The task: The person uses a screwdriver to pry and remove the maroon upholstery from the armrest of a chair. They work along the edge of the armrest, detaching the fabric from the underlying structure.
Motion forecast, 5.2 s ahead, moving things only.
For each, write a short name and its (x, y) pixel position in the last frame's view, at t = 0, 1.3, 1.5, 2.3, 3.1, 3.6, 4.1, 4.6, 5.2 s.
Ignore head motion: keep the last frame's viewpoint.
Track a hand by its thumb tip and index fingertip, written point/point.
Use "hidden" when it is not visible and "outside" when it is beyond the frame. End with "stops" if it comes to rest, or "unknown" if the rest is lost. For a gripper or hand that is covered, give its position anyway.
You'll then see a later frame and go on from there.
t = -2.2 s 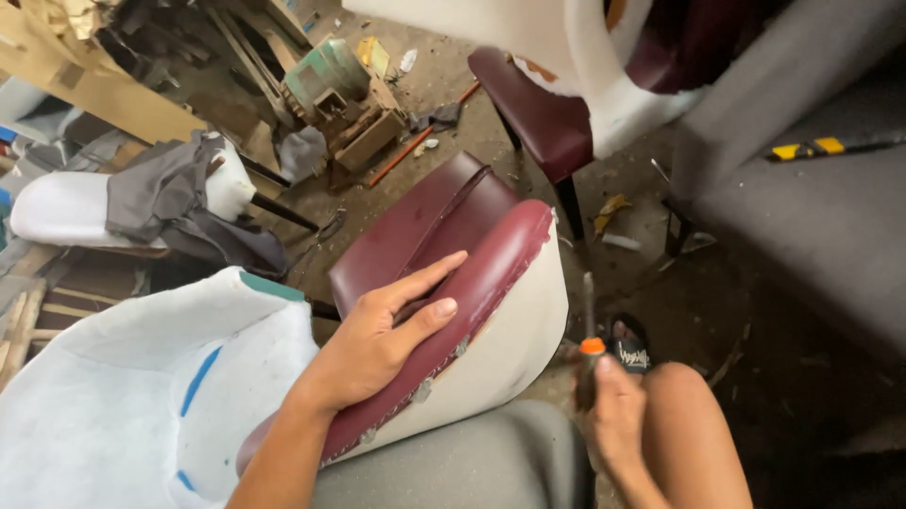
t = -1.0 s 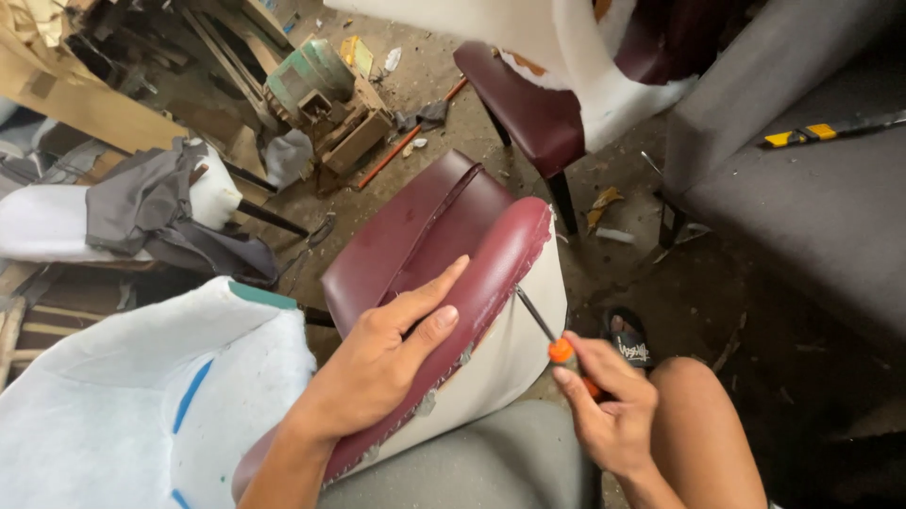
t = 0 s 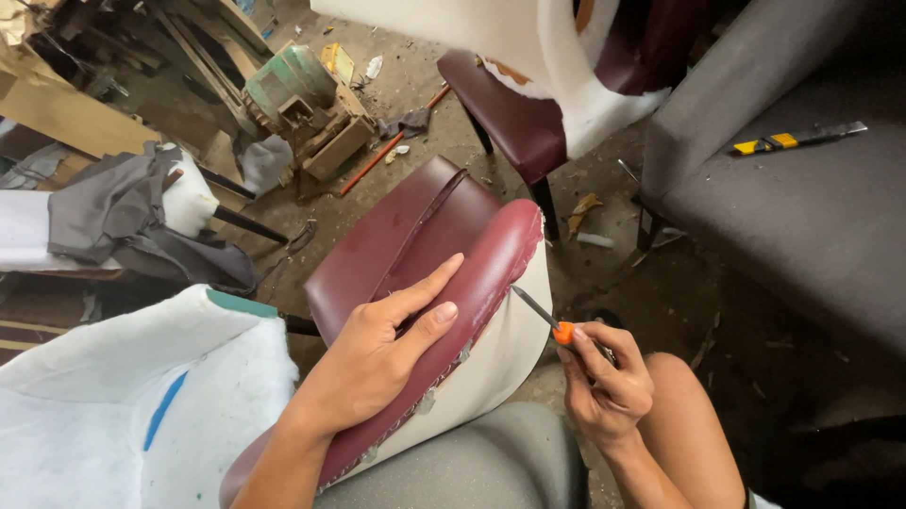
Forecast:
orange-handled screwdriver: (563, 332) (587, 325) (562, 349) (536, 345) (530, 336) (551, 347) (538, 347) (503, 376) (511, 377)
left hand: (450, 308)/(458, 260) (453, 311)/(460, 261) (454, 310)/(460, 261) (447, 305)/(458, 260) (430, 297)/(454, 262) (436, 297)/(457, 259) (438, 300)/(457, 261) (416, 295)/(450, 264) (415, 289)/(450, 260)
right hand: (567, 345)/(575, 334) (591, 328)/(567, 336) (569, 369)/(566, 331) (549, 352)/(519, 345) (542, 328)/(526, 363) (553, 358)/(562, 333) (532, 352)/(546, 333) (515, 383)/(489, 390) (504, 357)/(517, 411)

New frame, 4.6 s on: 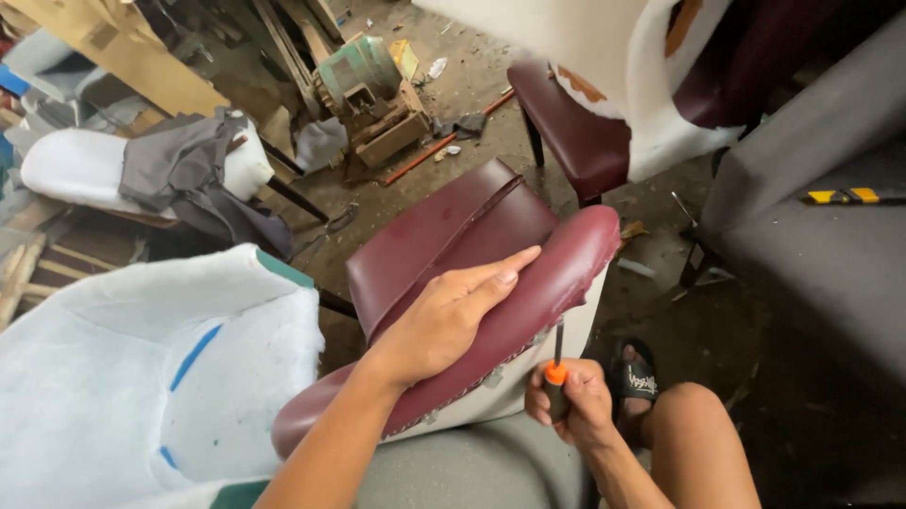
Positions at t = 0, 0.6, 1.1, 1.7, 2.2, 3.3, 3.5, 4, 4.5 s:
orange-handled screwdriver: (555, 373) (562, 375) (597, 365) (586, 373) (575, 387) (572, 374) (588, 382) (554, 383) (555, 392)
left hand: (511, 272)/(536, 252) (510, 266)/(537, 248) (520, 283)/(528, 246) (503, 272)/(529, 268) (501, 270)/(531, 268) (499, 271)/(527, 273) stops
right hand: (569, 381)/(536, 385) (560, 355)/(562, 410) (609, 370)/(572, 366) (587, 381)/(599, 361) (590, 390)/(554, 381) (580, 377)/(567, 385) (586, 386)/(612, 377) (560, 394)/(551, 385) (565, 376)/(562, 437)

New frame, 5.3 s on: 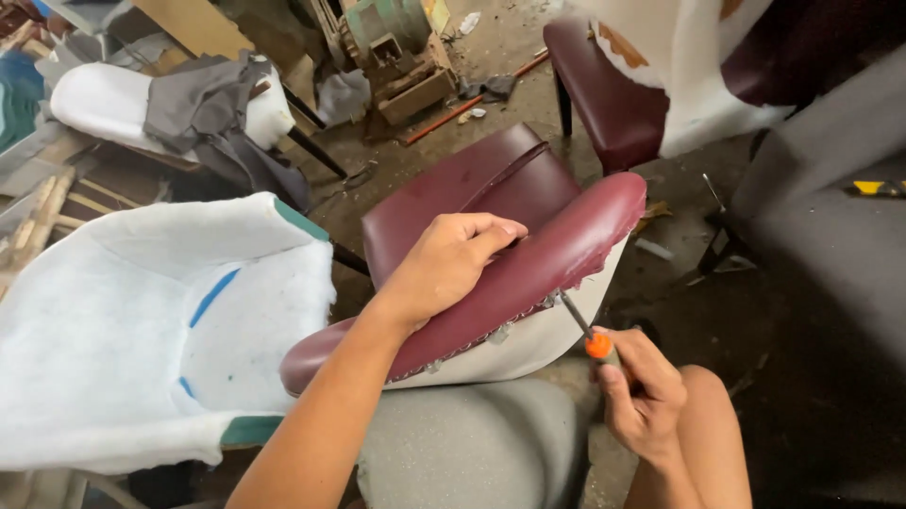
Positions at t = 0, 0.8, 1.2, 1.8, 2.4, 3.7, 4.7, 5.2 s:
orange-handled screwdriver: (597, 345) (587, 367) (587, 305) (592, 339) (573, 345) (599, 359) (558, 365) (581, 361)
left hand: (507, 229)/(530, 236) (504, 226)/(532, 238) (509, 226)/(526, 230) (517, 227)/(537, 238) (521, 224)/(540, 238) (526, 226)/(534, 242) (506, 204)/(520, 238) (544, 464)/(527, 409)
right hand: (609, 364)/(599, 333) (606, 379)/(568, 380) (591, 317)/(591, 292) (591, 352)/(604, 338) (589, 363)/(557, 361) (604, 378)/(595, 354) (563, 374)/(548, 404) (587, 352)/(578, 416)

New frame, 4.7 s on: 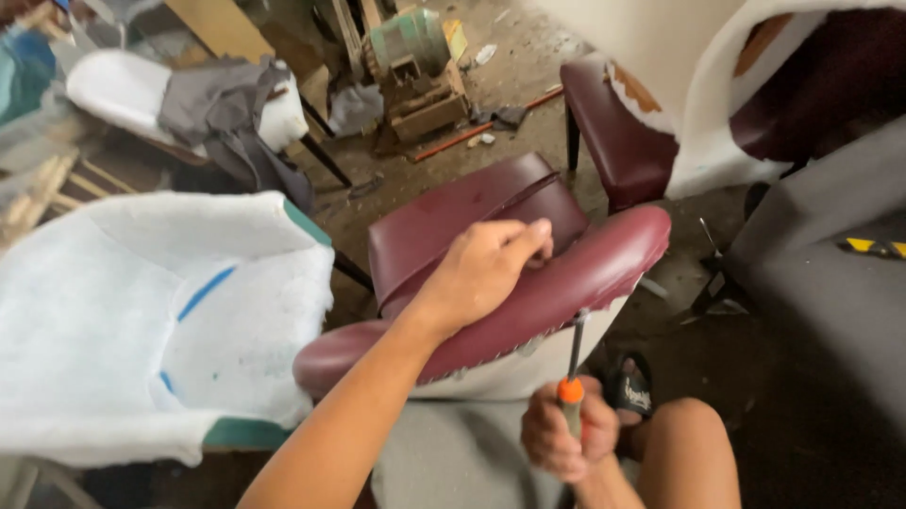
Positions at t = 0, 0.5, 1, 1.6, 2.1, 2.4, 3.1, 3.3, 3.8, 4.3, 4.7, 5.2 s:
orange-handled screwdriver: (571, 390) (590, 389) outside outside outside outside (468, 429) (468, 417) (466, 424) (456, 453) (502, 448) (488, 435)
left hand: (543, 229)/(548, 262) (571, 478)/(552, 425) outside/(582, 432) outside outside outside (359, 443)/(327, 362) (374, 435)/(324, 379) (350, 450)/(317, 383) (349, 471)/(318, 386) (341, 490)/(313, 388) (357, 460)/(318, 387)
right hand: (575, 399)/(558, 429) (596, 380)/(585, 443) (609, 501)/outside outside outside outside (476, 446)/(477, 427) (473, 428)/(477, 417) (459, 444)/(468, 419) (451, 483)/(457, 438) (512, 449)/(484, 470) (491, 452)/(495, 432)

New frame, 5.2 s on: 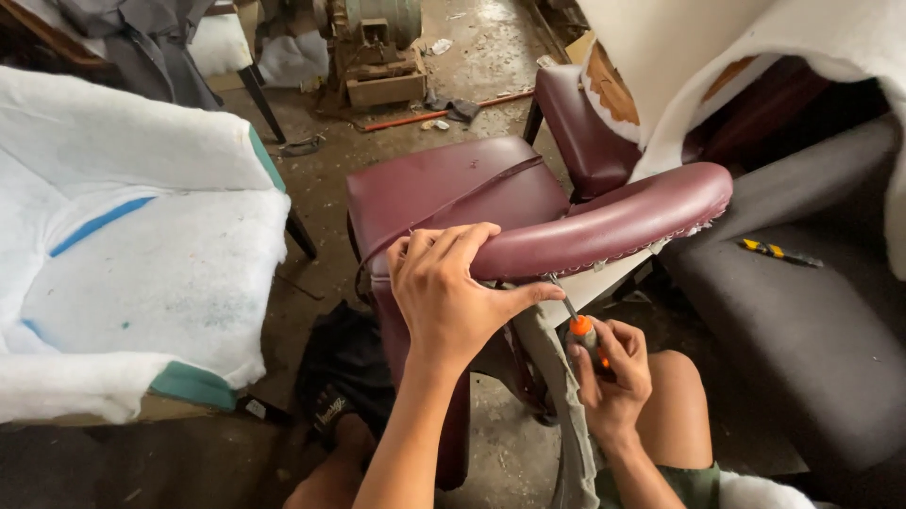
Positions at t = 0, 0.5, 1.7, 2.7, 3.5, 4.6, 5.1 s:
orange-handled screwdriver: (580, 327) (584, 318) (664, 339) (575, 319) (575, 316) (583, 314) (581, 323)
left hand: (567, 296)/(493, 242) (562, 293)/(491, 244) (571, 304)/(496, 240) (574, 288)/(495, 243) (576, 284)/(496, 244) stops
right hand: (579, 343)/(593, 321) (578, 323)/(602, 311) (639, 315)/(627, 360) (562, 327)/(590, 311) (565, 320)/(590, 307) (578, 316)/(602, 302) (582, 332)/(584, 320)

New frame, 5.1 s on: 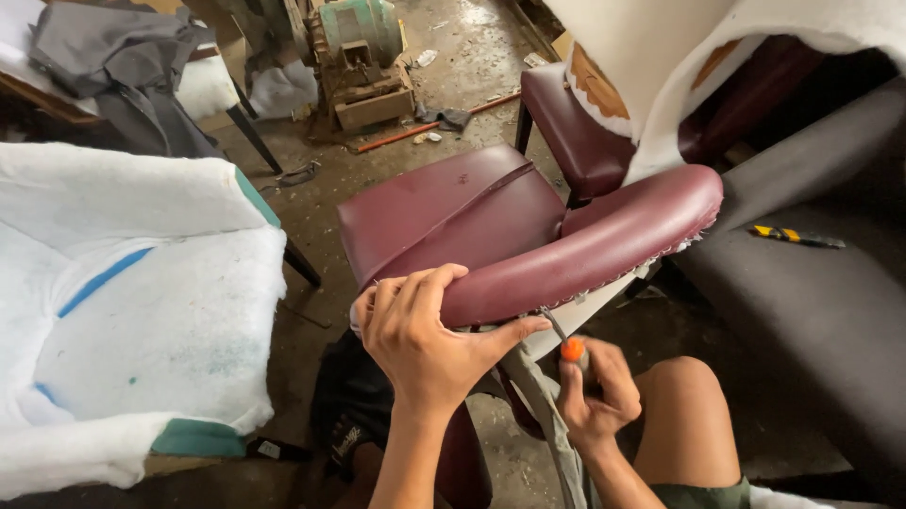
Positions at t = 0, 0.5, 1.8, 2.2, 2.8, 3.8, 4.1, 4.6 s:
orange-handled screwdriver: (572, 349) (621, 375) (595, 340) (591, 342) (580, 334) (591, 340) (600, 330) (591, 337)
left hand: (549, 320)/(463, 282) (558, 332)/(467, 283) (588, 324)/(517, 266) (591, 322)/(519, 265) (599, 321)/(523, 267) (601, 314)/(514, 271) stops
right hand: (573, 360)/(575, 346) (618, 362)/(629, 388) (590, 348)/(607, 331) (595, 354)/(598, 328) (589, 348)/(571, 346) (586, 349)/(601, 324) (591, 337)/(609, 319) (603, 347)/(587, 354)

